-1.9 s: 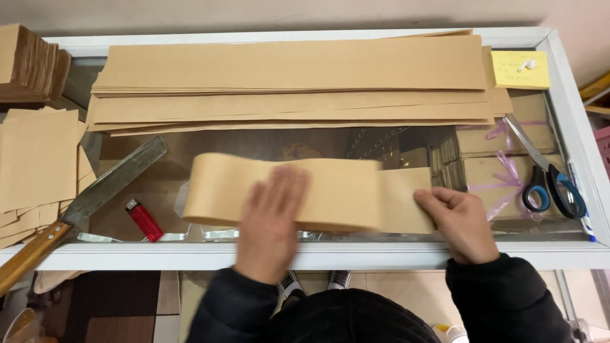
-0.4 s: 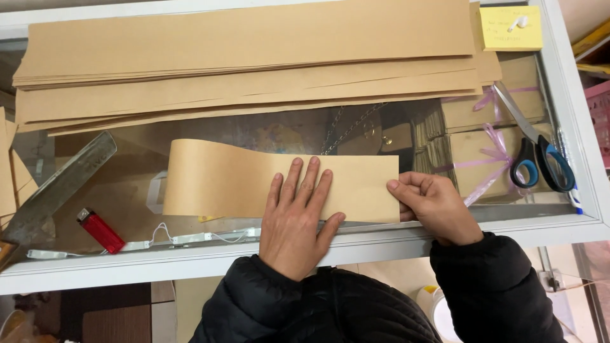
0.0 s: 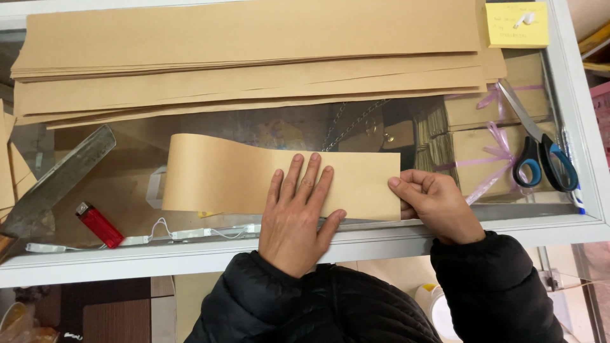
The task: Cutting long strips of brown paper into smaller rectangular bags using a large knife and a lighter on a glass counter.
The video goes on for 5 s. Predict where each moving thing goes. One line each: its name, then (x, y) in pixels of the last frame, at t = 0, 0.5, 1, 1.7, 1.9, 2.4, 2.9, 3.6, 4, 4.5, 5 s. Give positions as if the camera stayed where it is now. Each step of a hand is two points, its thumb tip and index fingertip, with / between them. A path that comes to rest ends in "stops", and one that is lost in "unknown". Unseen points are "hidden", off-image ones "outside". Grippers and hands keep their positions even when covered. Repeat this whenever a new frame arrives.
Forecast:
red lighter: (99, 225) (99, 225) (99, 225) (99, 225) (99, 225) (99, 225) (99, 225) (128, 200) (160, 195) (182, 151) (188, 158)
brown paper strip: (281, 181) (281, 181) (282, 183) (323, 182) (324, 183) (328, 184) (304, 187) (305, 187) (304, 184) (303, 185) (300, 189)
left hand: (344, 210)/(330, 167) (343, 210)/(330, 168) (345, 214)/(331, 172) (230, 212)/(222, 176) (217, 216)/(211, 179) (213, 229)/(210, 188) (215, 226)/(213, 188) (134, 207)/(90, 181) (172, 194)/(171, 188) (180, 157)/(173, 155) (187, 173)/(179, 166)
right hand: (390, 180)/(396, 194) (391, 180)/(395, 193) (399, 180)/(395, 185) (423, 171)/(427, 182) (423, 172)/(433, 190) (430, 165)/(440, 181) (240, 203)/(235, 181) (201, 230)/(201, 194) (199, 233)/(195, 194) (197, 223)/(203, 198) (201, 213)/(205, 189)

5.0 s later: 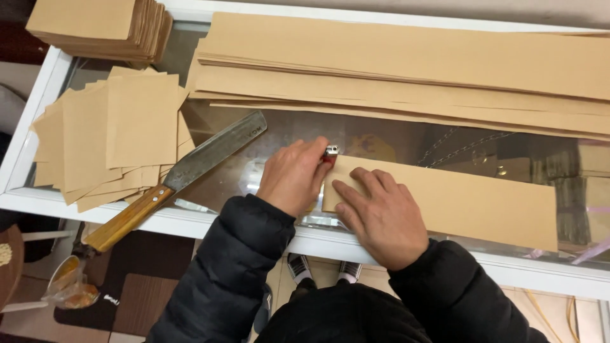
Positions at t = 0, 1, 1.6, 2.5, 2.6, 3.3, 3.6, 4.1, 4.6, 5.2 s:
red lighter: (330, 155) (330, 144) (297, 197) (270, 187) stops
large knife with wooden handle: (183, 174) (183, 174) (183, 174) (183, 174) (183, 174) (183, 174) (183, 174) (183, 174) (188, 178) (234, 222)
brown paper strip: (440, 203) (440, 202) (435, 199) (416, 218) (418, 223) (382, 246) (358, 270) (355, 253) (374, 218) (414, 216)
left hand: (328, 168)/(323, 161) (329, 158)/(322, 153) (302, 208)/(302, 171) (343, 209)/(326, 187) (343, 213)/(326, 190) (347, 242)/(339, 210) (327, 251)/(329, 250) (242, 216)/(235, 195) (177, 201)/(163, 176) (223, 248)/(207, 219)
right hand: (337, 206)/(335, 186) (349, 210)/(340, 185) (386, 204)/(403, 151) (375, 211)/(401, 172) (375, 217)/(401, 177) (396, 255)/(402, 236) (385, 278)/(385, 284) (361, 265)/(364, 271) (385, 230)/(373, 231) (424, 224)/(410, 226)

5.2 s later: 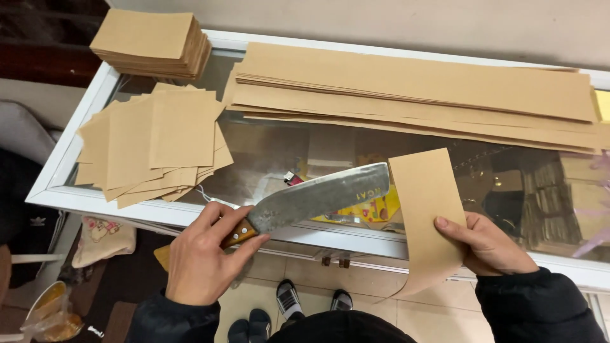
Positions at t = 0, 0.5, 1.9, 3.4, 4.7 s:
large knife with wooden handle: (276, 212) (292, 210) (320, 219) (290, 221) (321, 215)
brown paper strip: (429, 217) (418, 221) (395, 233) (406, 237) (383, 249)
left hand: (266, 235)/(252, 208) (284, 233)/(267, 206) (312, 241)/(298, 210) (279, 246)/(264, 211) (310, 237)/(300, 202)
right hand: (439, 223)/(425, 228) (429, 227)/(416, 226) (404, 241)/(397, 247) (416, 247)/(406, 251) (394, 261)/(391, 272)

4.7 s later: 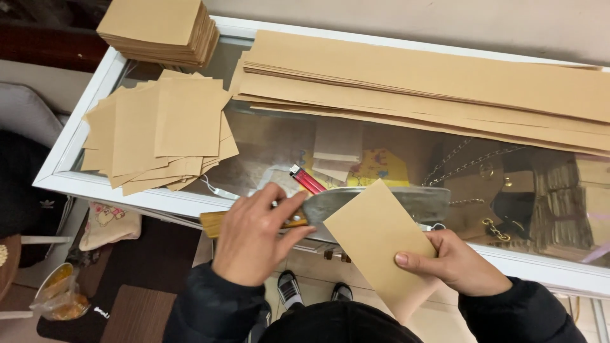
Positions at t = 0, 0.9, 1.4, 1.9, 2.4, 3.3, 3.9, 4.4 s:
large knife with wooden handle: (324, 210) (232, 148) (226, 149) stops
brown paper strip: (386, 246) (383, 188) (409, 161) (351, 177) (390, 175) (386, 186) stops
left hand: (312, 231)/(304, 196) (232, 169)/(213, 154) (305, 188)/(302, 185) (290, 173)/(292, 179) (357, 186)/(356, 143) (363, 196)/(356, 159) (350, 196)/(350, 162) (349, 195)/(349, 163)
right hand: (396, 259)/(393, 270) (389, 166)/(375, 151) (417, 147)/(412, 147) (425, 190)/(418, 174) (428, 183)/(427, 191) (421, 188)/(429, 195) (424, 190)/(434, 198) (424, 191)/(433, 198)

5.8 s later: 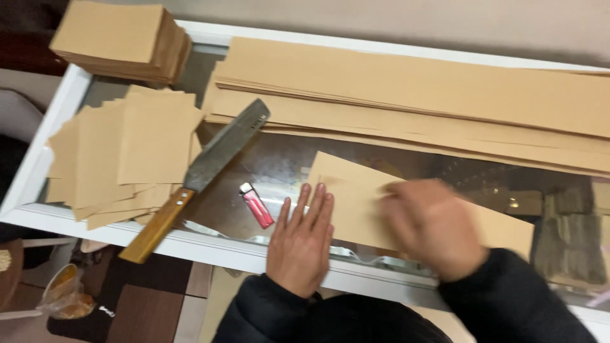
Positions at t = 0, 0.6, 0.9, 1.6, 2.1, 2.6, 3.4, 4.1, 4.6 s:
red lighter: (255, 206) (255, 206) (266, 193) (315, 174) (318, 173) (304, 232) (302, 237) (270, 215) (267, 222)
brown paper strip: (362, 212) (364, 212) (365, 214) (368, 209) (370, 211) (365, 222) (367, 219) (376, 204) (370, 211)
left hand: (331, 227)/(330, 192) (269, 212)/(253, 213) (271, 210)/(248, 173) (317, 186)/(319, 173) (320, 185)/(319, 173) (302, 242)/(308, 225) (306, 247)/(302, 239) (281, 219)/(261, 188) (339, 238)/(335, 224)
right hand: (387, 205)/(385, 190) (324, 222)/(334, 194) (326, 224)/(330, 203) (317, 237)/(318, 210) (322, 231)/(325, 209) (327, 228)/(327, 209) (340, 231)/(333, 202) (383, 219)/(393, 159) (373, 210)/(387, 179)

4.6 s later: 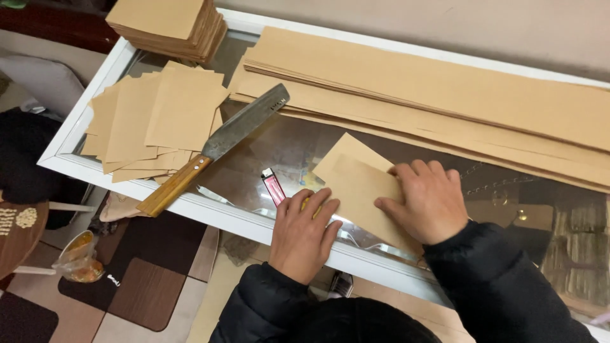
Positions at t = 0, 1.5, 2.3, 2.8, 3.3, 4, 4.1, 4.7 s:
large knife with wooden handle: (217, 146) (211, 148) (227, 185) (228, 184) (258, 181) (245, 190) (232, 193) (252, 193)
brown paper strip: (372, 200) (361, 199) (384, 187) (382, 187) (331, 198) (336, 207) (345, 206) (324, 211)
left hand: (338, 220)/(337, 206) (204, 173)/(191, 142) (214, 207)/(204, 183) (214, 207)/(203, 182) (251, 204)/(237, 177) (233, 212)/(221, 183) (220, 216)/(206, 184) (247, 210)/(233, 180)
right hand: (376, 202)/(393, 174) (365, 210)/(359, 217) (388, 195)/(381, 194) (387, 196)/(380, 195) (336, 211)/(333, 212) (343, 217)/(339, 218) (353, 215)/(348, 219) (331, 221)/(326, 223)

